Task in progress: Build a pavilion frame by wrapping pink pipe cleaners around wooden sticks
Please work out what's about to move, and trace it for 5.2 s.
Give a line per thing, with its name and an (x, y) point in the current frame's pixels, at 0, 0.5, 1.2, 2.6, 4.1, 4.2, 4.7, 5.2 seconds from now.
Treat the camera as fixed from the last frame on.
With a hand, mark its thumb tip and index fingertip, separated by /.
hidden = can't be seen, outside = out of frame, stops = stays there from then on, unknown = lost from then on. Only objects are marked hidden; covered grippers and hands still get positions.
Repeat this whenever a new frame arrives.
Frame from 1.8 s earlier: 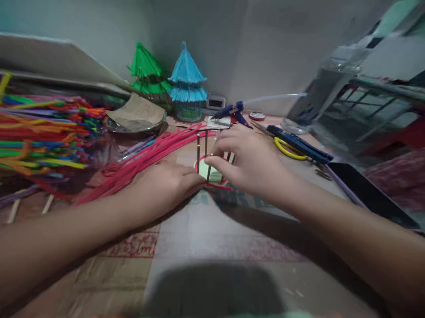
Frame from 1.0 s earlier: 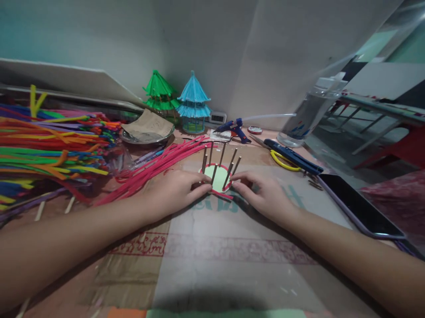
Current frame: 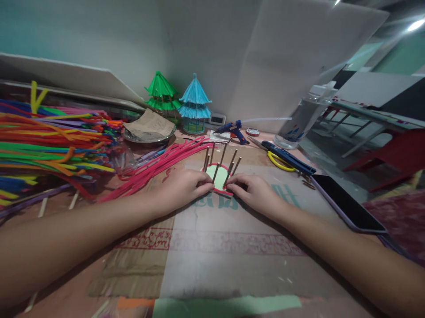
green disc base with upright sticks and pink pipe cleaner rim: (218, 178) (223, 170) (219, 175) stops
brown wooden stick: (215, 175) (222, 166) (214, 172) (211, 172) stops
left hand: (212, 186)/(211, 188) (207, 176)/(212, 168) (211, 183)/(211, 183) (210, 183)/(211, 185) (210, 183)/(208, 186) stops
right hand: (228, 185)/(223, 188) (236, 177)/(230, 179) (245, 168)/(242, 170) (221, 180)/(220, 186) (224, 188)/(221, 188) stops

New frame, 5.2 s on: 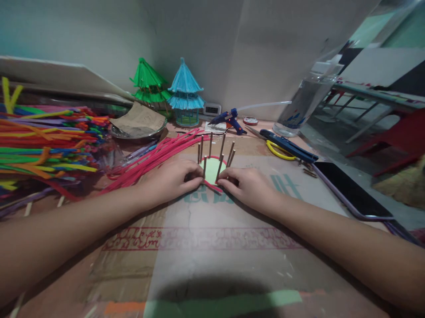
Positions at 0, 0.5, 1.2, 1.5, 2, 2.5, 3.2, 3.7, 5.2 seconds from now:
green disc base with upright sticks and pink pipe cleaner rim: (212, 170) (213, 170) (212, 170) (212, 170) (212, 170) (212, 170) (212, 170) (211, 170) (216, 178)
right hand: (219, 182)/(216, 183) (220, 182)/(217, 183) (220, 182)/(216, 182) (220, 182)/(217, 182) (220, 182)/(216, 183) (220, 181)/(217, 183) (221, 180)/(219, 181) (220, 183)/(216, 182) (228, 173)/(228, 178)

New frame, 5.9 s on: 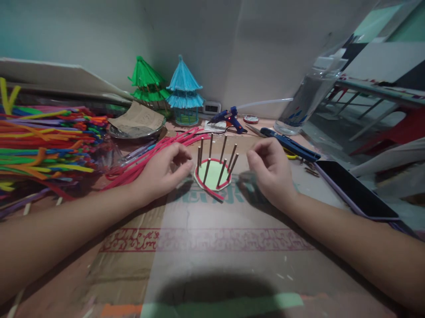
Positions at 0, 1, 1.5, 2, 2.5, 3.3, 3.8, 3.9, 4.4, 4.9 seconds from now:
green disc base with upright sticks and pink pipe cleaner rim: (212, 174) (210, 170) (212, 168) (211, 167) (212, 166) (208, 169) stops
brown wooden stick: (207, 171) (207, 169) (211, 170) (211, 168) (205, 190) (181, 174) (180, 187) (180, 187) (183, 186) (184, 186)
left hand: (192, 163)/(190, 163) (204, 183)/(205, 184) (199, 171)/(196, 173) (204, 179)/(205, 177) (203, 180)/(206, 181) (201, 180)/(200, 184) (195, 183)/(202, 180) stops
right hand: (247, 153)/(251, 156) (219, 179)/(217, 178) (222, 184)/(221, 189) (216, 188)/(218, 182) (209, 180)/(206, 177) (218, 191)/(216, 191) (214, 186)/(200, 179) (212, 184)/(201, 182) (212, 182)/(202, 175) (214, 184)/(209, 184)

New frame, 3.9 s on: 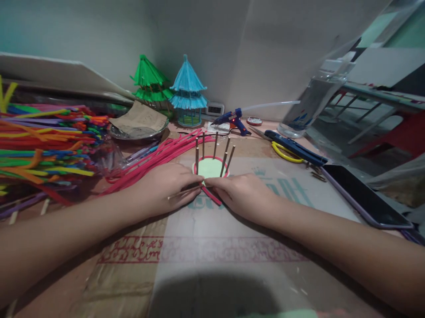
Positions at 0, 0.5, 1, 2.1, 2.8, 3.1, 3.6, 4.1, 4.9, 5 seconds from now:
brown wooden stick: (184, 192) (188, 191) (189, 190) (190, 197) (188, 197) (189, 199) (190, 199) (187, 207) (187, 213) (189, 216)
right hand: (217, 188)/(205, 186) (217, 187)/(207, 178) (219, 189)/(213, 187) (222, 186)/(215, 183) (223, 198)/(214, 197) (222, 190)/(212, 182) (219, 188)/(216, 189) (215, 196)/(224, 194) (201, 207)/(197, 205) (200, 209)/(195, 206)

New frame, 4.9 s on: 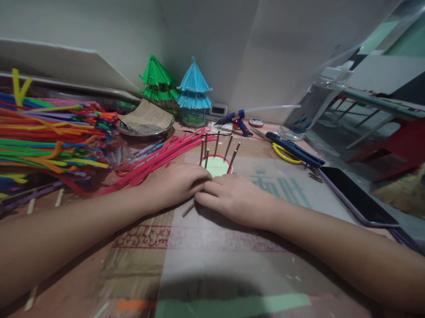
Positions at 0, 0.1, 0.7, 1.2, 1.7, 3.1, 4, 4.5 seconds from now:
brown wooden stick: (191, 207) (194, 209) (222, 190) (263, 161) (254, 174) (249, 174) (242, 172) (242, 175)
left hand: (205, 182)/(206, 186) (206, 181)/(209, 184) (204, 185)/(204, 188) (214, 189)/(215, 185) (227, 188)/(223, 199) (226, 186)/(222, 198) (227, 206)/(225, 214) (227, 194)/(227, 201)
right hand: (205, 201)/(201, 199) (204, 203)/(200, 201) (225, 185)/(221, 191) (262, 152)/(254, 167) (246, 176)/(237, 187) (233, 175)/(233, 183) (244, 163)/(236, 175) (245, 169)/(236, 180)

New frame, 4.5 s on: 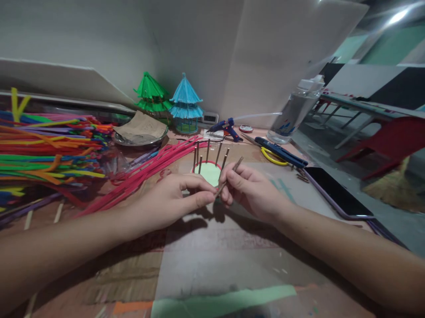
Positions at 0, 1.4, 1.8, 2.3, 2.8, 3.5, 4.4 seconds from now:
brown wooden stick: (228, 178) (233, 175) (236, 181) (232, 189) (232, 178) (235, 170) (198, 176)
left hand: (216, 196)/(217, 202) (217, 198)/(212, 210) (215, 198)/(212, 209) (212, 197)/(204, 210) unknown
right hand: (228, 172)/(223, 182) (225, 173)/(222, 184) (225, 181)/(222, 190) (219, 191)/(214, 197) (223, 178)/(221, 187) (225, 167)/(228, 182) (201, 193)/(205, 199)

